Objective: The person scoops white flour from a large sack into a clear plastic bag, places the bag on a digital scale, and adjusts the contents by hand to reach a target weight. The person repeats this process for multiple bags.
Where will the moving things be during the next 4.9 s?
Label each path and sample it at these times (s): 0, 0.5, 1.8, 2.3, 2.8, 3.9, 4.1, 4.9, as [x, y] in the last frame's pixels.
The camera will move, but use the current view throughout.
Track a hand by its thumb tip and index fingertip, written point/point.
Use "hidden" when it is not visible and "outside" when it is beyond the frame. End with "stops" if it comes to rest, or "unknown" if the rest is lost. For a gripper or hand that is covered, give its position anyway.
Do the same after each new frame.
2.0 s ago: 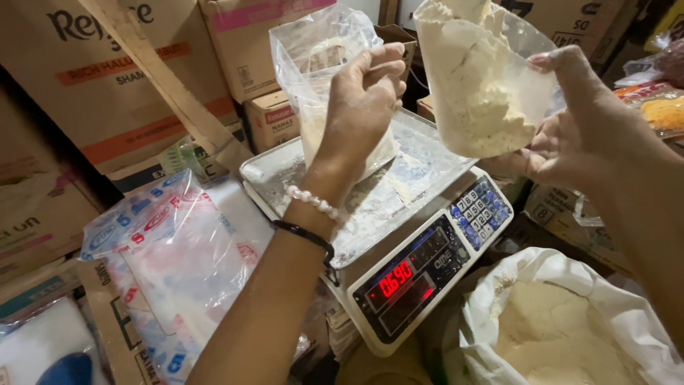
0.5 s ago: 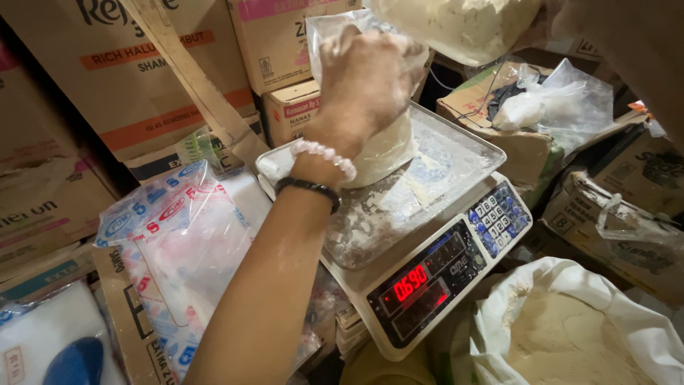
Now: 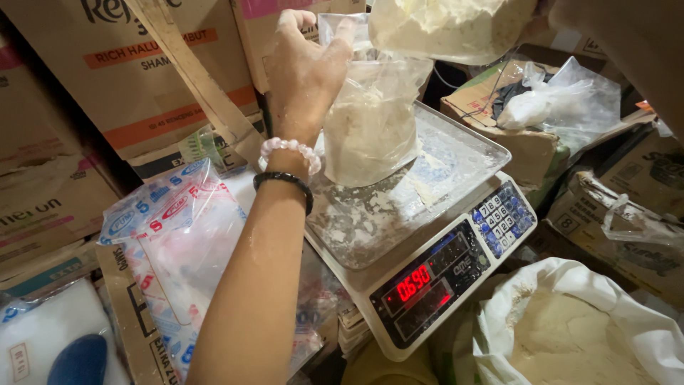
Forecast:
clear plastic scoop: [455, 25] [439, 22] outside outside outside outside outside [607, 192]
left hand: [341, 31]/[310, 27] [332, 26]/[319, 28] [394, 80]/[384, 57] [381, 70]/[373, 59] [382, 57]/[368, 45] [356, 64]/[316, 41] [341, 73]/[315, 63] [316, 113]/[314, 109]

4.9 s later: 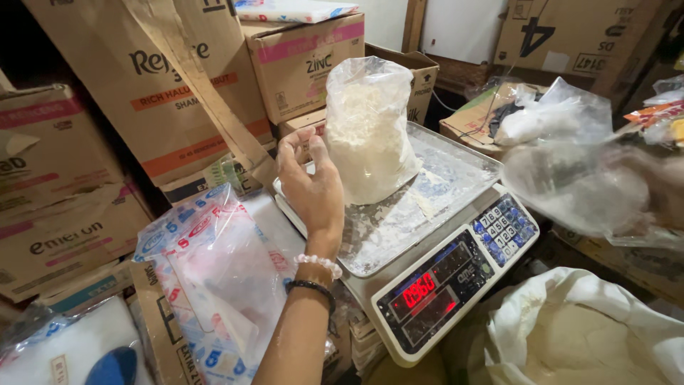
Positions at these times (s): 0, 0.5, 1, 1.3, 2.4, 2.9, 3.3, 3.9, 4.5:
clear plastic scoop: [572, 190] [574, 342] [560, 325] stops
clear plastic bag of flour: [369, 130] [369, 130] [369, 130] [369, 130] [368, 112] [361, 117] [357, 117] [360, 120] [354, 128]
left hand: [313, 137]/[311, 134] [319, 128]/[323, 132] [308, 50]/[317, 100] [333, 35]/[323, 95] [320, 42]/[322, 60] [307, 44]/[311, 64] [302, 41]/[306, 74] [303, 37]/[307, 107] [417, 139]/[402, 180]
right hand: [597, 177]/[595, 167] [599, 217]/[600, 231] [465, 69]/[456, 112] [395, 47]/[409, 102] [414, 24]/[407, 34] [407, 32]/[399, 39] [386, 12]/[394, 21] [377, 31]/[385, 35] [473, 110]/[475, 109]

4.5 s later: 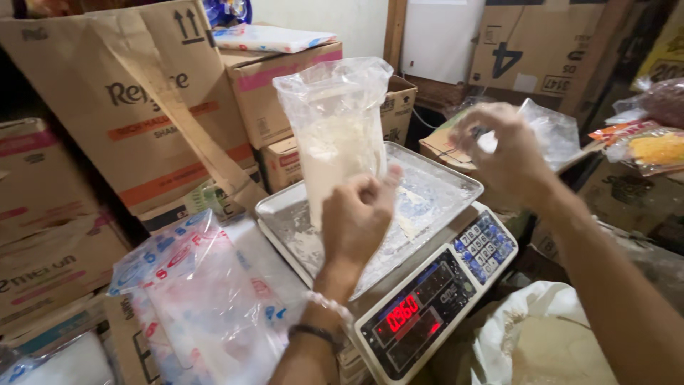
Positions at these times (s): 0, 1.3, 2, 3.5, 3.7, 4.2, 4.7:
clear plastic scoop: [556, 351] [556, 351] outside outside [614, 383] outside [631, 358]
left hand: [397, 169]/[385, 208] [557, 370]/[545, 353] [560, 365]/[552, 358] outside outside outside outside/[540, 367]
right hand: [452, 139]/[454, 138] [549, 319]/[558, 312] [567, 368]/[590, 353] outside outside outside outside/[630, 353]

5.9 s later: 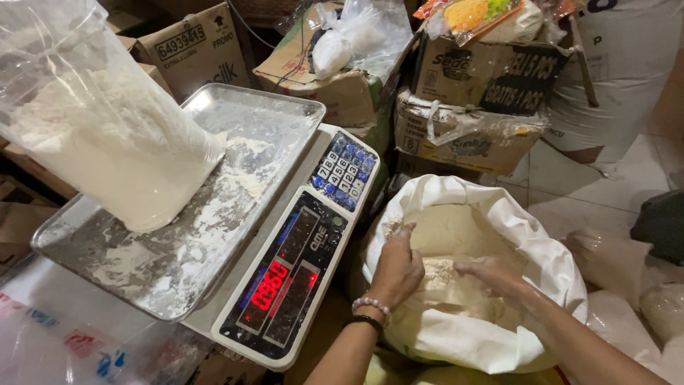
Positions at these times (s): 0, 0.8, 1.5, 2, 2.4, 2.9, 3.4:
clear plastic scoop: [460, 283] [464, 267] [465, 226] [441, 198] [393, 175] [294, 127] [189, 114]
left hand: [411, 248]/[413, 222] [404, 208]/[403, 202] [393, 173]/[407, 180] [354, 156]/[374, 158] [277, 143]/[305, 129] [128, 122]/[185, 100] outside/[66, 105]
right hand: [458, 268]/[460, 273] [505, 253]/[503, 265] [511, 220]/[507, 228] [482, 191]/[470, 203] [434, 164]/[423, 186] [334, 111]/[345, 116] [220, 78]/[244, 93]

